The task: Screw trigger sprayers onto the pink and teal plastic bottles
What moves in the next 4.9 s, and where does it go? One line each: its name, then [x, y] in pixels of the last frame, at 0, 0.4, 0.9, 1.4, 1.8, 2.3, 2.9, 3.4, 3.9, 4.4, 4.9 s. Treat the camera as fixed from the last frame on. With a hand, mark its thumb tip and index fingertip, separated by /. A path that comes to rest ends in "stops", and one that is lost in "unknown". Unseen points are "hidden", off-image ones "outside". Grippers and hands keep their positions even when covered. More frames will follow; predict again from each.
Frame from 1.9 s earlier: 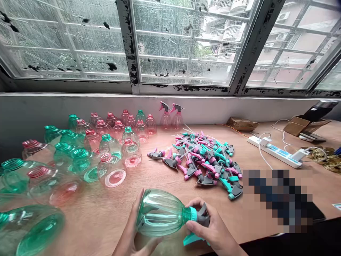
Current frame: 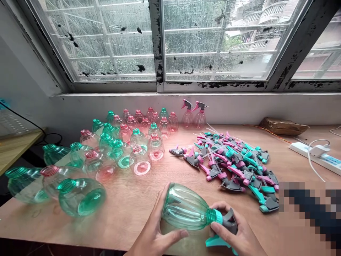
left hand: [181, 230]/[168, 186] [182, 230]/[169, 186] [181, 227]/[168, 185] [179, 222]/[166, 184] [182, 222]/[165, 182] [181, 221]/[168, 184] [180, 223]/[167, 183] [182, 227]/[167, 183] stops

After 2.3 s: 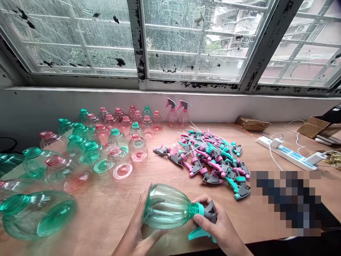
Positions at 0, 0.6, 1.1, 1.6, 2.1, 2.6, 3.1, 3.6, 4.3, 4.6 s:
left hand: [163, 224]/[150, 187] [162, 226]/[149, 186] [165, 230]/[149, 186] [164, 231]/[150, 187] [164, 231]/[150, 188] [162, 230]/[148, 188] [164, 232]/[149, 187] [164, 232]/[149, 188] [164, 231]/[149, 187] [165, 228]/[150, 187]

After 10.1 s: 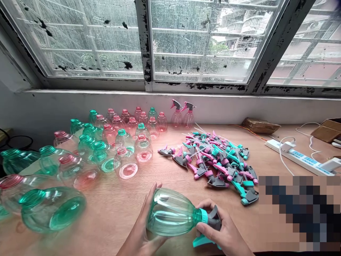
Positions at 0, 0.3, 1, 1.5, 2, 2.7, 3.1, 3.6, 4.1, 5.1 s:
left hand: [169, 227]/[155, 187] [171, 235]/[154, 188] [170, 235]/[153, 188] [170, 235]/[154, 187] [170, 230]/[155, 187] [170, 233]/[154, 187] [171, 231]/[155, 187] stops

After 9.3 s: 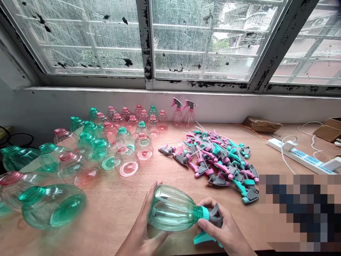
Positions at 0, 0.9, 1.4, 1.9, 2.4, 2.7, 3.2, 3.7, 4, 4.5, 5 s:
left hand: [170, 225]/[155, 185] [170, 227]/[156, 185] [170, 227]/[156, 184] [169, 234]/[153, 185] [171, 234]/[155, 185] [170, 232]/[156, 186] [169, 230]/[154, 186] stops

